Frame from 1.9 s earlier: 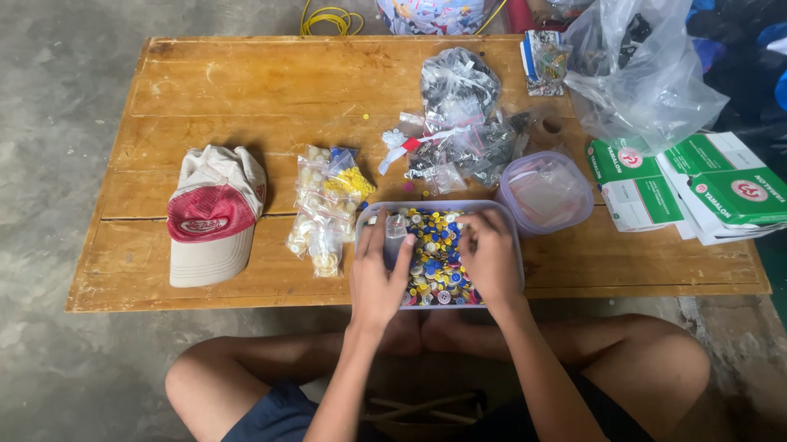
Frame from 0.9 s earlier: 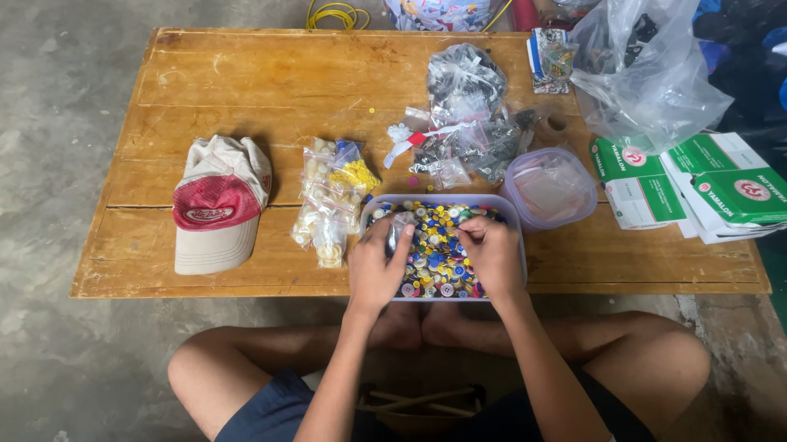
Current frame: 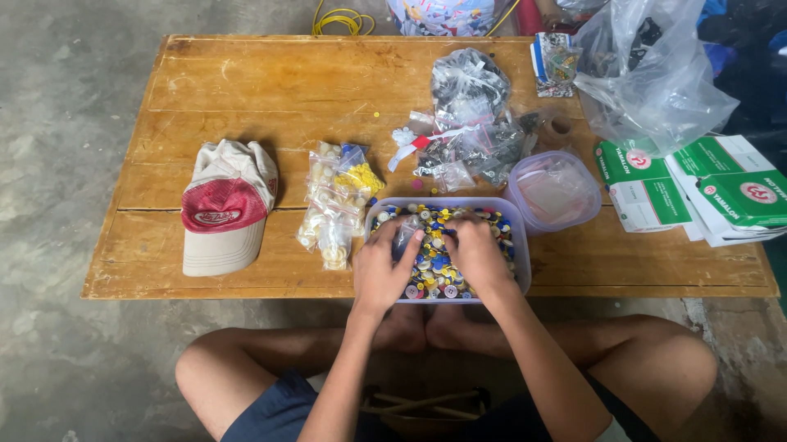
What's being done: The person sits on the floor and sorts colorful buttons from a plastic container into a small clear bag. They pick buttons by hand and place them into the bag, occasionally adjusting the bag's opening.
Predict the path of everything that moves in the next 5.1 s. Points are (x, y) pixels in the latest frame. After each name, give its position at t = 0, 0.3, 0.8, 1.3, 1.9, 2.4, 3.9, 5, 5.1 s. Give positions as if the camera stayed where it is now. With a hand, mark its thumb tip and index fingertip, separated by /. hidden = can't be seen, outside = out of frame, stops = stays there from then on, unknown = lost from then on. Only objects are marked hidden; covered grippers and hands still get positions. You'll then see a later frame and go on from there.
small clear zip bag with blue buttons: (405, 237) (405, 236) (415, 246) (420, 250) (425, 256) (429, 259) (404, 322) (369, 279) (373, 280)
left hand: (422, 231)/(410, 223) (421, 231)/(411, 223) (435, 247)/(420, 227) (438, 259)/(427, 237) (444, 263)/(437, 233) (456, 278)/(433, 226) (408, 306)/(431, 316) (354, 270)/(386, 263) (363, 270)/(392, 262)
right hand: (446, 236)/(444, 224) (451, 235)/(446, 230) (452, 243)/(449, 229) (444, 242)/(445, 232) (437, 254)/(438, 238) (451, 258)/(447, 256) (422, 304)/(404, 298) (421, 228)/(417, 218) (426, 229)/(419, 222)

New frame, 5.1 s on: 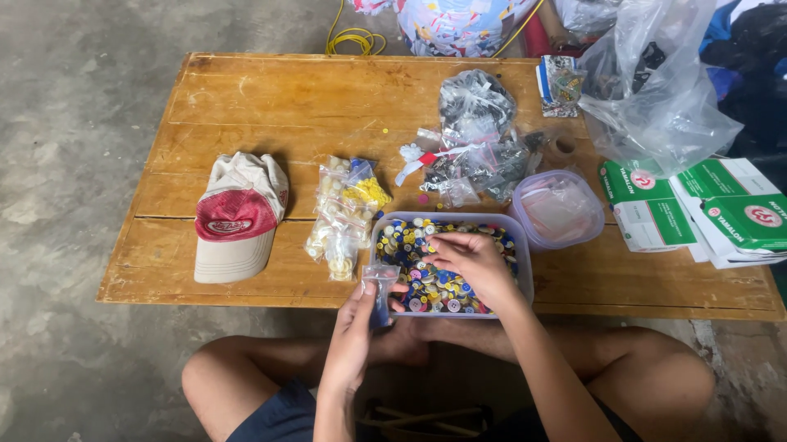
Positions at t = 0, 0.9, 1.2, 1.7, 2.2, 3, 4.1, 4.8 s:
small clear zip bag with blue buttons: (380, 292) (390, 284) (393, 285) (399, 289) (402, 290) (410, 255) (430, 269) (437, 270)
left hand: (371, 282)/(399, 275) (391, 284)/(405, 280) (394, 284)/(407, 280) (382, 284)/(415, 286) (390, 286)/(411, 278) (404, 254)/(400, 256) (452, 279)/(434, 240) (448, 287)/(440, 253)
right hand: (432, 244)/(426, 236) (441, 263)/(447, 257) (456, 250)/(458, 251) (456, 276)/(455, 271) (458, 266)/(449, 260) (446, 280)/(442, 274) (472, 255)/(472, 245) (470, 268)/(462, 246)

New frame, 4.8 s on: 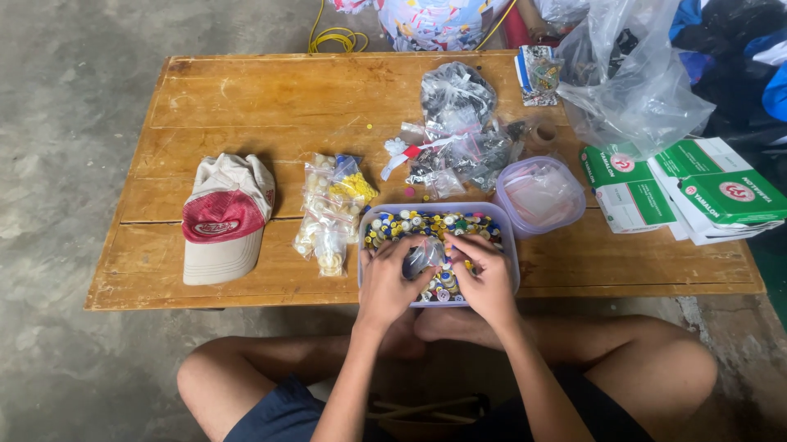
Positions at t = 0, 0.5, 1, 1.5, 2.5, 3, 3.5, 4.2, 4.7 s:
small clear zip bag with blue buttons: (423, 258) (421, 260) (423, 259) (398, 237) (419, 255) (411, 254) (383, 242) (388, 233) (399, 234)
left hand: (434, 274)/(425, 241) (434, 277)/(426, 242) (437, 271)/(427, 243) (407, 235)/(398, 223) (440, 263)/(421, 228) (436, 264)/(416, 242) (369, 223)/(389, 230) (401, 231)/(401, 237) (404, 240)/(402, 225)
right hand: (455, 253)/(445, 233) (458, 257)/(452, 225) (454, 250)/(454, 229) (436, 259)/(444, 251) (444, 241)/(450, 231) (426, 247)/(422, 233) (442, 277)/(469, 265) (464, 245)/(450, 232) (442, 257)/(432, 240)

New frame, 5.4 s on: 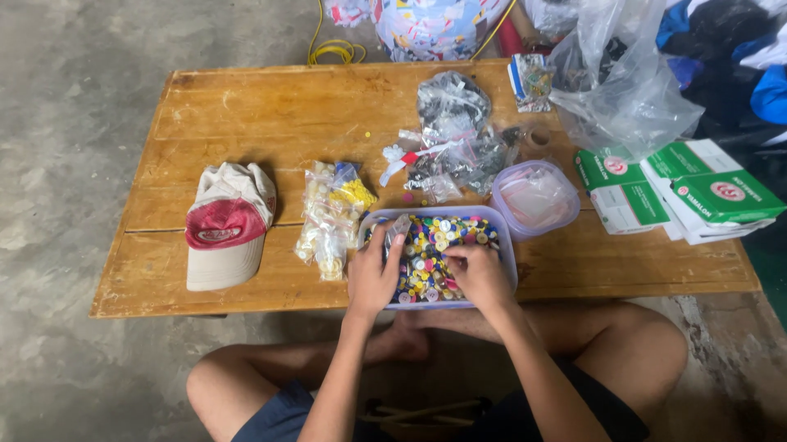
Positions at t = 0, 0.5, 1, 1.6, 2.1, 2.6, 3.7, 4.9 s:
small clear zip bag with blue buttons: (395, 236) (399, 237) (402, 240) (402, 244) (403, 243) (402, 242) (405, 240) (416, 247)
left hand: (398, 237)/(397, 224) (399, 237)/(401, 229) (411, 242)/(404, 231) (414, 245)/(404, 235) (415, 244)/(405, 236) (412, 241)/(403, 233) (412, 240)/(404, 234) (437, 249)/(416, 226)
right hand: (444, 267)/(438, 260) (451, 257)/(449, 249) (441, 251)/(431, 244) (435, 257)/(431, 249) (440, 254)/(437, 245) (437, 254)/(433, 247) (429, 235)/(424, 230) (449, 218)/(441, 211)

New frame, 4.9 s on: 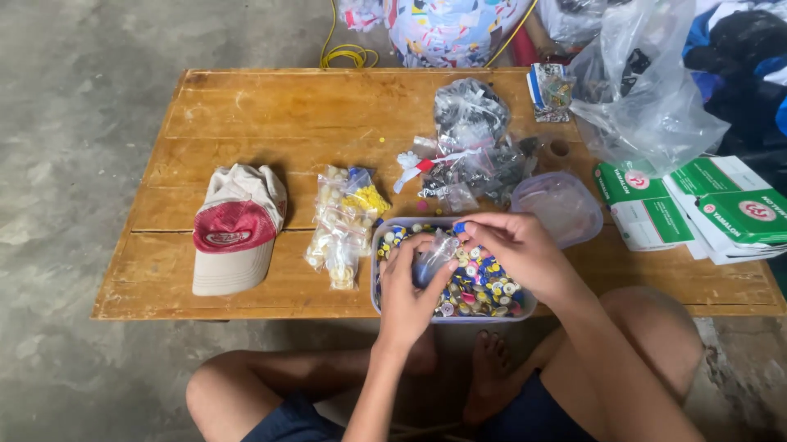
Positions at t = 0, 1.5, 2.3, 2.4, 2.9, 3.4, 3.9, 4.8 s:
small clear zip bag with blue buttons: (434, 260) (431, 262) (424, 257) (422, 256) (425, 257) (437, 259) (423, 262) (408, 253)
left hand: (457, 263)/(434, 238) (440, 270)/(433, 235) (435, 257)/(431, 237) (433, 255)/(429, 238) (435, 255)/(432, 241) (455, 265)/(442, 236) (451, 268)/(435, 239) (400, 243)/(417, 237)
right hand: (469, 230)/(460, 223) (480, 277)/(479, 262) (481, 263)/(477, 260) (481, 270)/(474, 270) (476, 280)/(476, 272) (474, 253)/(469, 247) (444, 254)/(434, 248) (503, 264)/(502, 265)

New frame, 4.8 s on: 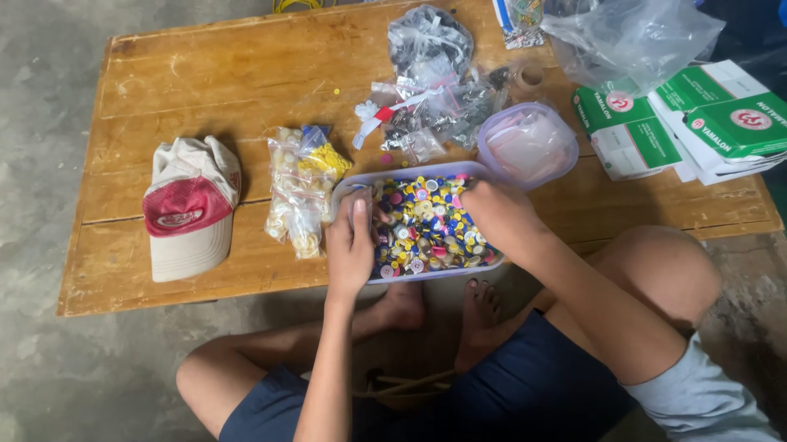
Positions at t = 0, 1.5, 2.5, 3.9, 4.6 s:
small clear zip bag with blue buttons: (364, 211) (388, 224) (359, 212) (379, 223) (378, 223)
left hand: (352, 202)/(373, 193) (418, 235)/(393, 195) (354, 205)/(365, 198) (396, 212)/(397, 215) (393, 212)/(396, 217)
right hand: (476, 211)/(476, 212) (418, 205)/(410, 194) (440, 229)/(437, 222) (435, 224)/(429, 222) (445, 237)/(444, 232)

